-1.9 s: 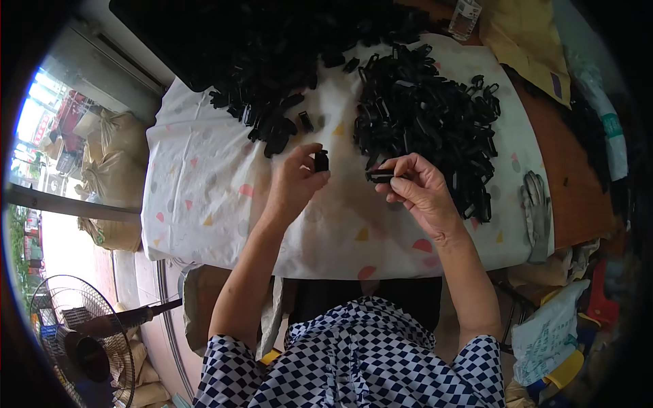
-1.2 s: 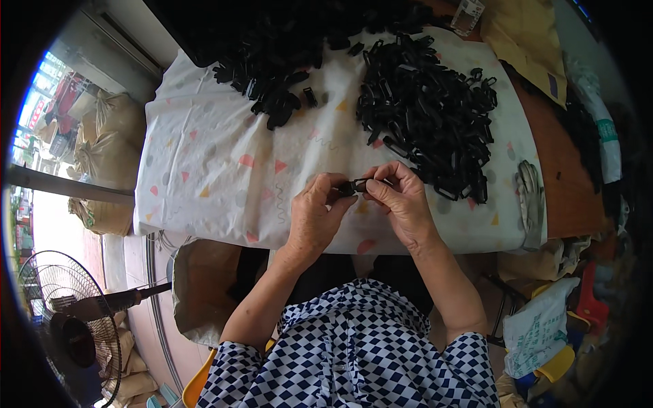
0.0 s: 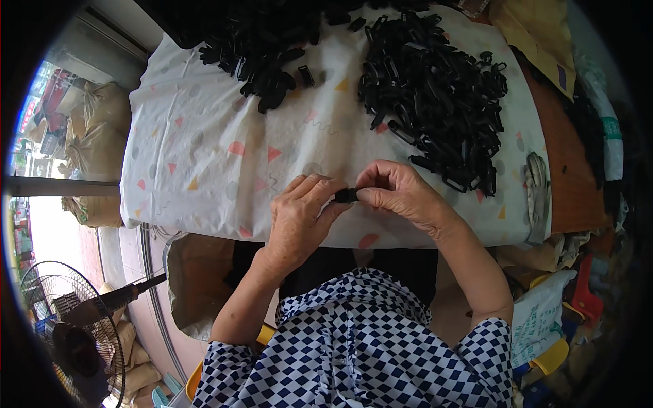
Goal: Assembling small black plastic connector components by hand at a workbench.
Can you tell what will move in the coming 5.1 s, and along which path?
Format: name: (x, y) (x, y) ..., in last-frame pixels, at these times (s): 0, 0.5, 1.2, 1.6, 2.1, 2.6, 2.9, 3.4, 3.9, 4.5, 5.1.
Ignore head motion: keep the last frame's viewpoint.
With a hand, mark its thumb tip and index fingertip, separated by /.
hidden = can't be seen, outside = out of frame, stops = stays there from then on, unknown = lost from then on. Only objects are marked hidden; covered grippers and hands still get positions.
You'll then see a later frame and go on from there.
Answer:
black plastic connector shell: (306, 76) (306, 76) (306, 76) (320, 80) (324, 131) (345, 174) (350, 178) (355, 197) (352, 207) (261, 249) hidden
black plastic loop clip: hidden hidden hidden hidden (390, 134) (368, 172) (372, 176) (368, 196) hidden hidden hidden
left hand: (343, 206)/(340, 187) (351, 217)/(347, 201) (352, 146)/(367, 149) (315, 77)/(295, 69) (333, 141)/(327, 126) (347, 189)/(343, 167) (352, 194)/(348, 172) (354, 205)/(353, 187) (357, 225)/(352, 206) (269, 254)/(273, 248) (272, 109)/(263, 104)
right hand: (359, 195)/(360, 190) (360, 201)/(360, 201) (360, 170)/(347, 183) (409, 139)/(405, 139) (391, 139)/(390, 121) (381, 171)/(387, 166) (383, 176)/(389, 170) (369, 197)/(372, 191) (359, 211)/(347, 209) (316, 254)/(315, 234) (424, 169)/(428, 172)

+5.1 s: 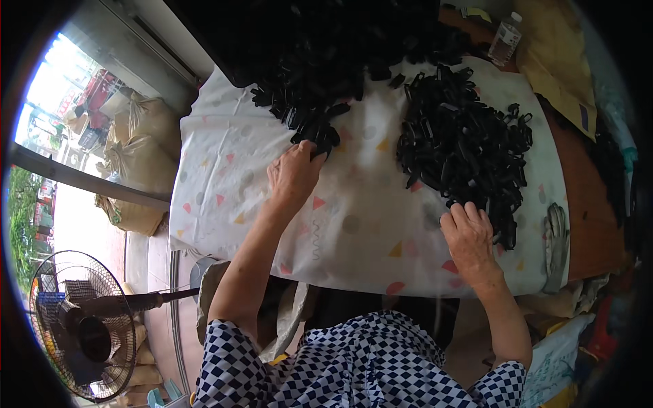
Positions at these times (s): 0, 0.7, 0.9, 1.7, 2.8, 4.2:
black plastic connector shell: (315, 152) (378, 214) (390, 237) (392, 266) (354, 200) hidden
black plastic loop clip: hidden (418, 226) (407, 239) (405, 266) hidden hidden
left hand: (321, 159)/(313, 153) (377, 227)/(377, 198) (385, 251)/(389, 226) (389, 274)/(392, 260) (367, 196)/(373, 191) (392, 247)/(401, 226)
right hand: (453, 225)/(455, 228) (415, 230)/(417, 218) (410, 244)/(411, 231) (406, 268)/(410, 268) (389, 245)/(390, 232) (419, 245)/(415, 239)

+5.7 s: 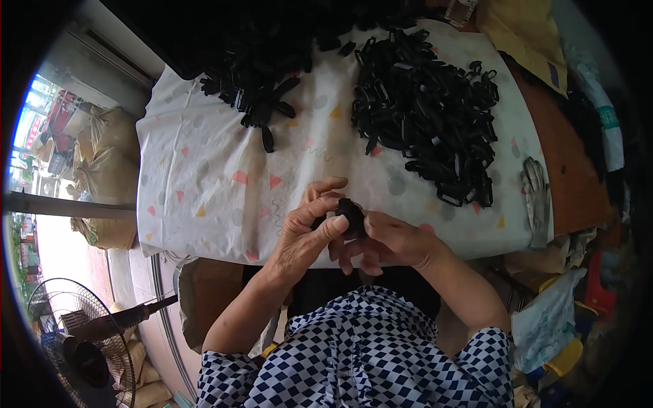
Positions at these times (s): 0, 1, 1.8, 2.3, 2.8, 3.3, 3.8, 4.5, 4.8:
black plastic connector shell: (267, 140) (269, 140) (355, 203) (358, 228) (353, 242) (316, 251) (284, 262) hidden hidden
black plastic loop clip: hidden hidden (374, 209) (370, 228) hidden hidden hidden hidden hidden
left hand: (345, 220)/(353, 207) (256, 146)/(268, 133) (354, 217)/(359, 197) (351, 235)/(359, 218) (344, 252)/(349, 237) (317, 260)/(327, 249) (284, 270)/(299, 260) (291, 265)/(297, 253) (287, 278)/(283, 264)
right hand: (364, 214)/(334, 226) (383, 144)/(375, 139) (379, 207)/(372, 203) (373, 231)/(371, 228) (364, 240)/(360, 241) (324, 260)/(316, 273) (291, 271)/(270, 261) (307, 273)/(313, 262) (295, 270)/(297, 261)

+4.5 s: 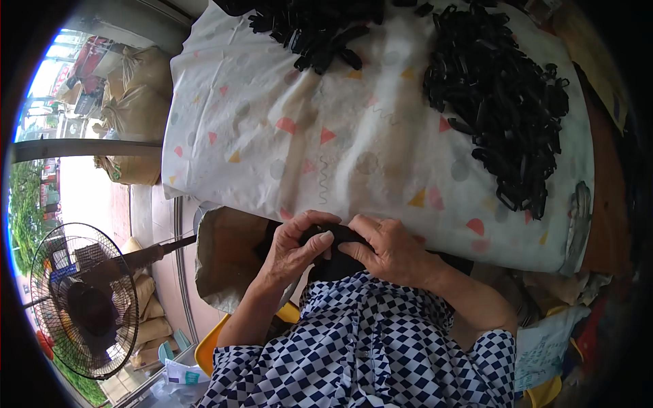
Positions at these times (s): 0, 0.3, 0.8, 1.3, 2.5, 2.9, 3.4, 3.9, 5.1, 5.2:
handful of black plastic connectors: (335, 236) (331, 234) (328, 241) (316, 260) hidden hidden hidden hidden hidden hidden
bunch of black plastic shells: hidden hidden hidden hidden outside outside (374, 4) (342, 62) (353, 80) (353, 80)
left hand: (330, 235)/(338, 222) (321, 249)/(320, 232) (335, 258)/(335, 229) (327, 269)/(332, 253) (346, 75)/(335, 36) (405, 18)/(417, 2) (396, 19)/(396, 7) (384, 74)/(383, 50) (313, 93)/(301, 74) (309, 113)/(300, 98)
right hand: (346, 247)/(353, 235) (333, 242)/(336, 230) (336, 252)/(334, 244) (329, 268)/(324, 263) (442, 149)/(445, 133) (433, 152)/(435, 145) (430, 151)/(434, 147) (429, 146)/(434, 143) (497, 134)/(496, 128) (494, 139)/(494, 131)

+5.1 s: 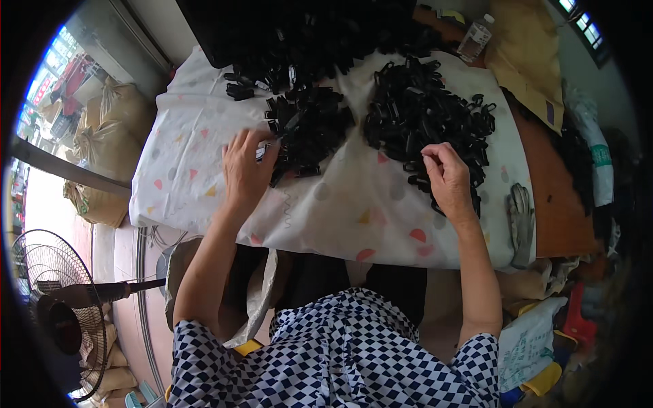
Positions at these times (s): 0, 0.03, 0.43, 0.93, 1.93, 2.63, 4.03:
black plastic connector shell: hidden hidden hidden (303, 199) (352, 218) (356, 219) (370, 246)
black plastic loop clip: hidden hidden hidden (418, 152) (391, 201) (369, 219) hidden
left hand: (279, 137)/(270, 121) (275, 154)/(268, 141) (281, 194)/(271, 173) (299, 207)/(296, 192) (354, 227)/(354, 211) (354, 229)/(351, 218) (367, 246)/(374, 238)
right hand: (426, 156)/(424, 152) (424, 161)/(423, 154) (428, 172)/(426, 170) (412, 153)/(410, 147) (393, 204)/(388, 200) (371, 219)/(368, 216) (380, 249)/(351, 265)

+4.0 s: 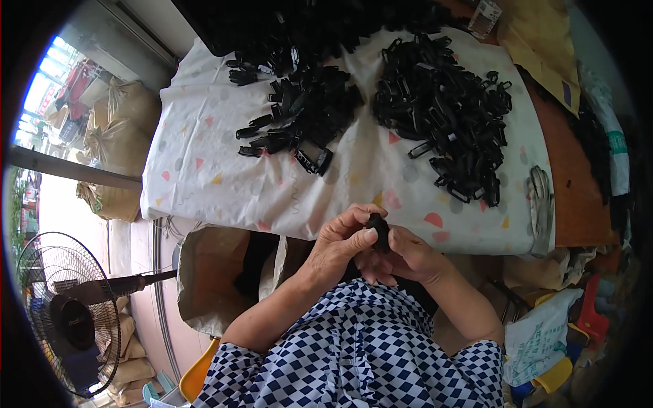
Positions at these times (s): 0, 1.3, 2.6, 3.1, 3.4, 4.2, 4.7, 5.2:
black plastic connector shell: (306, 161) (346, 187) (367, 239) (357, 224) (336, 220) (301, 194) (283, 180) (283, 180)
black plastic loop clip: (420, 149) (374, 189) (375, 239) hidden hidden hidden hidden hidden
black plastic connector shell: (323, 161) (323, 161) (323, 161) (323, 161) (323, 161) (340, 176) (350, 186) (358, 201)
black plastic loop clip: hidden hidden (436, 169) (436, 169) (436, 169) (422, 160) (401, 144) (374, 201)
left hand: (375, 230)/(383, 221) (344, 193)/(349, 171) (363, 248)/(366, 232) (355, 230)/(367, 220) (338, 220)/(349, 208) (315, 164)/(311, 152) (347, 198)/(347, 178) (355, 212)/(356, 195)
right hand: (389, 233)/(359, 251) (381, 192)/(377, 184) (376, 238)/(378, 237) (365, 224)/(332, 223) (349, 228)/(327, 225) (440, 167)/(434, 167) (407, 151)/(405, 144) (381, 199)/(373, 195)

